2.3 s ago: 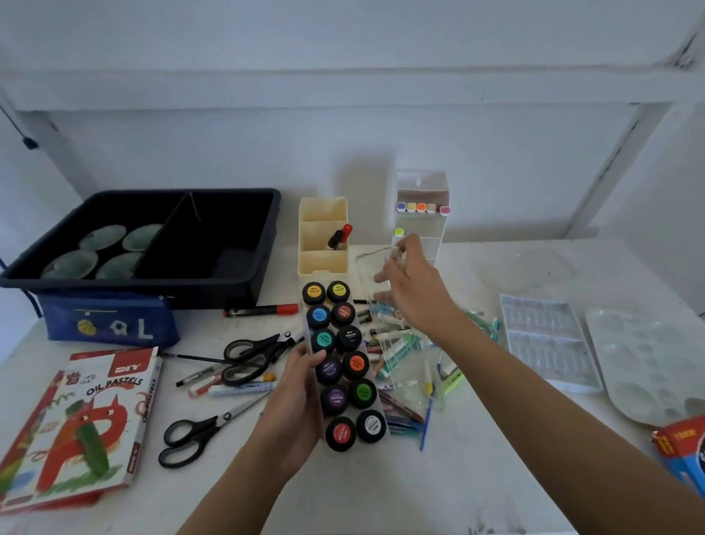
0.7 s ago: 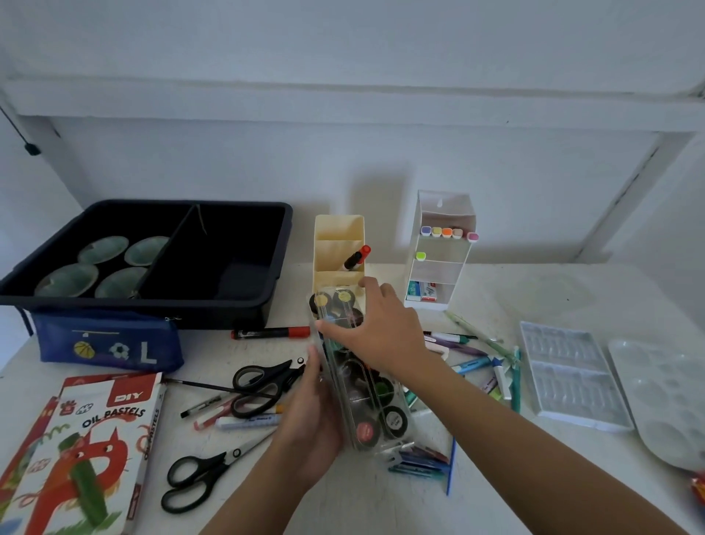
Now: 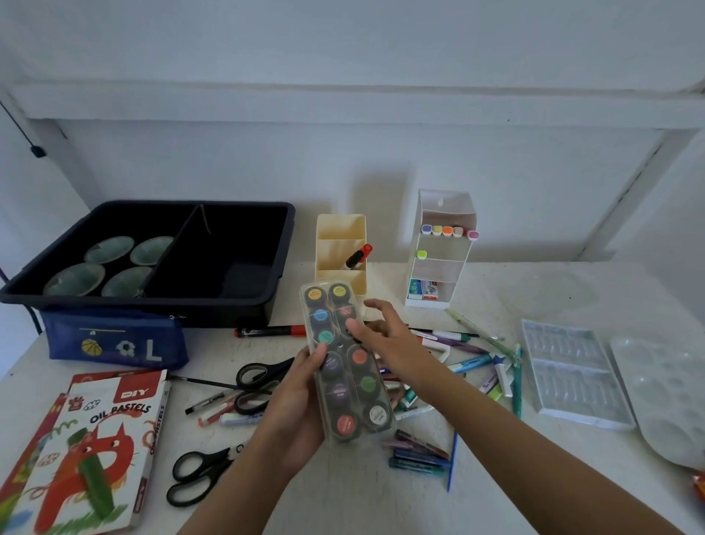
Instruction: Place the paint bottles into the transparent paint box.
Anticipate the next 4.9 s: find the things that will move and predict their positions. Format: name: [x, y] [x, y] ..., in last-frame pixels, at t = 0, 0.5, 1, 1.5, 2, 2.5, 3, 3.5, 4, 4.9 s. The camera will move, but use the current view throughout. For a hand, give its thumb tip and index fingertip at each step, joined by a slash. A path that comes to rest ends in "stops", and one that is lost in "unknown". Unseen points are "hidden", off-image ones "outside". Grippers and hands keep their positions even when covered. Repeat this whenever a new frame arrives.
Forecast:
transparent paint box with paint bottles: [346, 362] [354, 398] [347, 393] [334, 368] [345, 352] [349, 336] [317, 312] [233, 261] [223, 219] [232, 248]
clear paint box lid: [347, 360] [354, 396] [347, 390] [333, 360] [344, 341] [349, 326] [316, 303] [232, 252] [223, 212] [233, 245]
left hand: [330, 347]/[346, 340] [348, 377]/[361, 373] [342, 369]/[351, 369] [250, 347]/[277, 335] [244, 340]/[274, 327] [285, 320]/[300, 314] [241, 292]/[248, 278] [153, 236]/[152, 226] [175, 201]/[171, 197] [212, 244]/[214, 242]
right hand: [349, 316]/[358, 303] [366, 308]/[361, 315] [369, 295]/[364, 303] [402, 307]/[394, 300] [419, 326]/[403, 318] [413, 303]/[400, 301] [384, 284]/[374, 280] [278, 242]/[287, 227] [237, 223]/[275, 191] [253, 216]/[247, 201]

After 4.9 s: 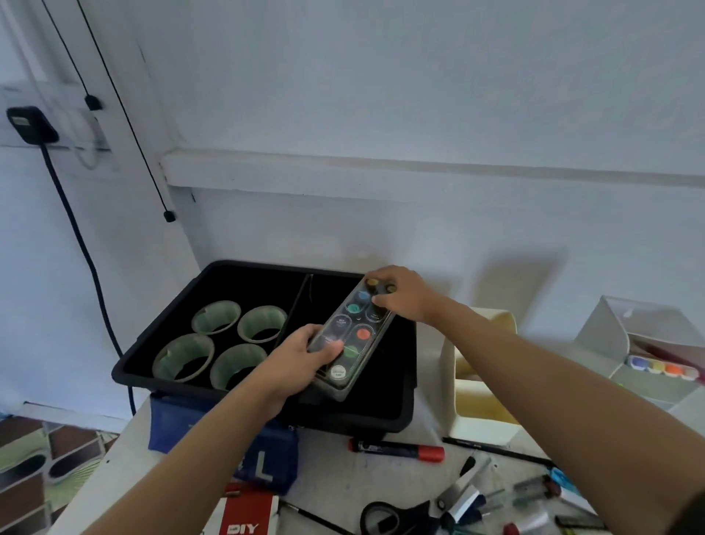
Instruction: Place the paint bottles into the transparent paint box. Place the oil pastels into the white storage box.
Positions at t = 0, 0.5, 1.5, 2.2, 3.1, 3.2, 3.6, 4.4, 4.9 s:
transparent paint box with paint bottles: [352, 336] [369, 363] [394, 385] stops
clear paint box lid: [354, 333] [371, 360] [396, 383] stops
thin black paintbrush: [317, 520] [317, 520] [317, 520] hidden [477, 394] [505, 393] [557, 322] [518, 336] [531, 343]
left hand: [342, 340]/[340, 333] [366, 388]/[348, 369] [342, 420]/[351, 414] [355, 521]/[367, 506] [470, 396]/[470, 400] [473, 393]/[477, 395] [467, 440]/[477, 424] [459, 431]/[470, 409] outside/[433, 484]
right hand: [374, 298]/[366, 278] [375, 330]/[368, 319] [439, 413]/[427, 405] outside/[437, 533] [594, 450]/[580, 452] [603, 419]/[595, 423] [623, 303]/[610, 307] [527, 328]/[520, 317] [537, 419]/[530, 402]

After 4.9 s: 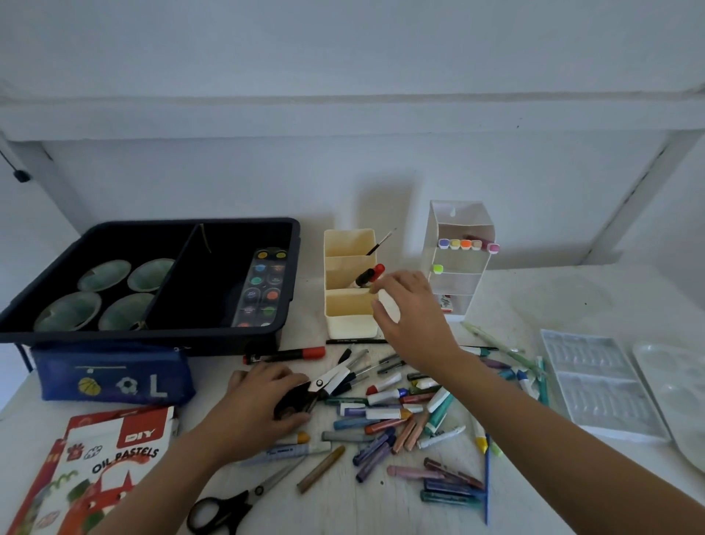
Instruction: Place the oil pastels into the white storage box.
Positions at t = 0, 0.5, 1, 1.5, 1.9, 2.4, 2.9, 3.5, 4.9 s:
black-handled scissors: [306, 395] [283, 364] [300, 229] [337, 251] [329, 254] [323, 244] stops
oil pastels cardboard box: [105, 474] [105, 474] [105, 474] [105, 474] [105, 474] [105, 474] [105, 474] [114, 503] [374, 432]
left hand: [309, 408]/[312, 373] [279, 386]/[285, 351] [289, 237]/[296, 223] [315, 238]/[344, 240] [314, 267]/[345, 263] [333, 364]/[345, 357] [296, 402]/[307, 393] [85, 471]/[48, 456] [340, 392]/[337, 373]
right hand: [376, 300]/[372, 289] [368, 324]/[354, 308] [372, 321]/[356, 320] [377, 322]/[358, 321] [377, 323]/[359, 319] [394, 336]/[383, 323] [364, 378]/[356, 371] [132, 496]/[126, 475] [384, 353]/[391, 340]

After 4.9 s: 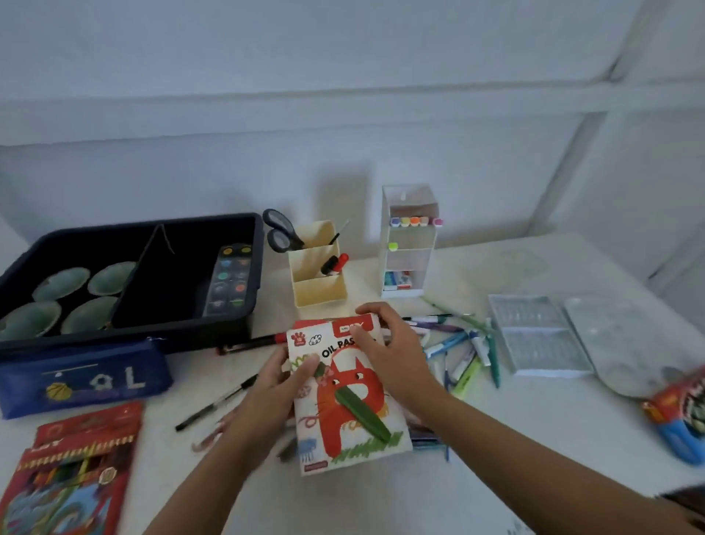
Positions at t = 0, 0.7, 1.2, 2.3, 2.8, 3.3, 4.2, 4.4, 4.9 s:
oil pastels cardboard box: [348, 392] [509, 386] [531, 388] [544, 377] stops
white slotted plastic tray: [539, 334] [545, 326] [570, 295] [555, 310] [425, 341] [273, 401] [281, 402] [285, 400] [250, 403]
brown oil pastel: [423, 424] [423, 424] [423, 424] [423, 424] [423, 424] [423, 424] [382, 389] [347, 398] [294, 389]
left hand: [315, 358]/[312, 346] [462, 342]/[452, 339] [480, 345]/[468, 335] [488, 318]/[493, 317] [395, 345]/[388, 328] [239, 395]/[246, 377] [253, 403]/[255, 380] [255, 397]/[255, 380] [218, 404]/[223, 381]
right hand: [352, 321]/[357, 309] [514, 368]/[521, 343] [573, 319]/[571, 314] [539, 339]/[539, 334] [435, 382]/[429, 367] [398, 397]/[405, 395] [381, 403]/[379, 401] [340, 385]/[326, 369] [302, 395]/[305, 382]

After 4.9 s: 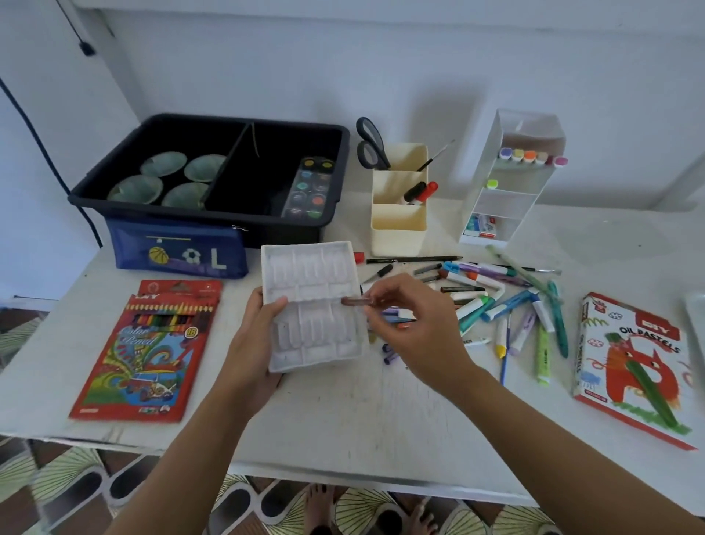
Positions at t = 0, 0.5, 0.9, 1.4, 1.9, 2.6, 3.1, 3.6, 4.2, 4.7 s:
white slotted plastic tray: [313, 304] [274, 305] [255, 300] [235, 308] [224, 299] [258, 297] [274, 304] [281, 306] [274, 311] [272, 315]
brown oil pastel: [358, 301] [300, 313] [279, 313] [260, 332] [246, 323] [280, 322] [299, 327] [304, 331] [295, 336] [290, 342]
ochre oil pastel: [353, 348] [353, 348] [353, 348] [353, 348] [353, 348] [325, 307] [316, 319] [316, 327] [305, 335] [301, 341]
left hand: [284, 299]/[290, 280] [246, 300]/[254, 277] [224, 297]/[236, 278] [206, 304]/[208, 281] [198, 295]/[201, 274] [233, 293]/[233, 271] [251, 298]/[249, 273] [258, 302]/[256, 278] [250, 307]/[240, 286] [248, 307]/[241, 286]
right hand: [364, 308]/[370, 297] [311, 327]/[311, 320] [285, 329]/[288, 327] [253, 325]/[275, 280] [340, 306]/[335, 307] [335, 298]/[322, 301] [297, 323]/[302, 301] [303, 320]/[315, 308] [287, 334]/[311, 312] [290, 334]/[310, 318]

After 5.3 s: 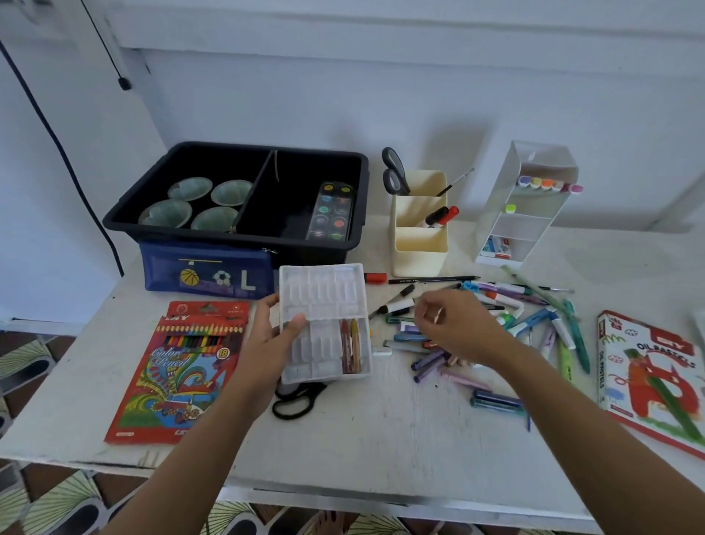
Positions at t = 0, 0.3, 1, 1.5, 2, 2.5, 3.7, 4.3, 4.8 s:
white slotted plastic tray: [324, 322] [349, 318] [375, 315] [360, 309] [359, 302] [363, 301] [364, 309] [366, 293] [354, 298]
brown oil pastel: [346, 346] [369, 345] [396, 341] [382, 328] [386, 319] [387, 320] [387, 337] [390, 316] [377, 322]
ochre oil pastel: [356, 345] [379, 344] [406, 340] [393, 328] [395, 317] [398, 319] [397, 336] [400, 316] [387, 321]
pink oil pastel: [464, 381] [456, 383] [439, 330] [423, 307] [412, 308] [414, 312] [413, 333] [416, 312] [403, 320]
left hand: [301, 314]/[292, 294] [325, 308]/[315, 287] [351, 307]/[336, 283] [335, 297]/[319, 276] [337, 294]/[321, 274] [339, 295]/[323, 273] [341, 301]/[328, 273] [344, 286]/[330, 260] [333, 289]/[320, 267]
right hand: [415, 321]/[415, 324] [444, 381]/[450, 373] [426, 319]/[425, 309] [420, 314]/[424, 307] [406, 329]/[400, 309] [409, 319]/[416, 287] [398, 335]/[397, 319] [410, 301]/[409, 295] [457, 343]/[444, 336]

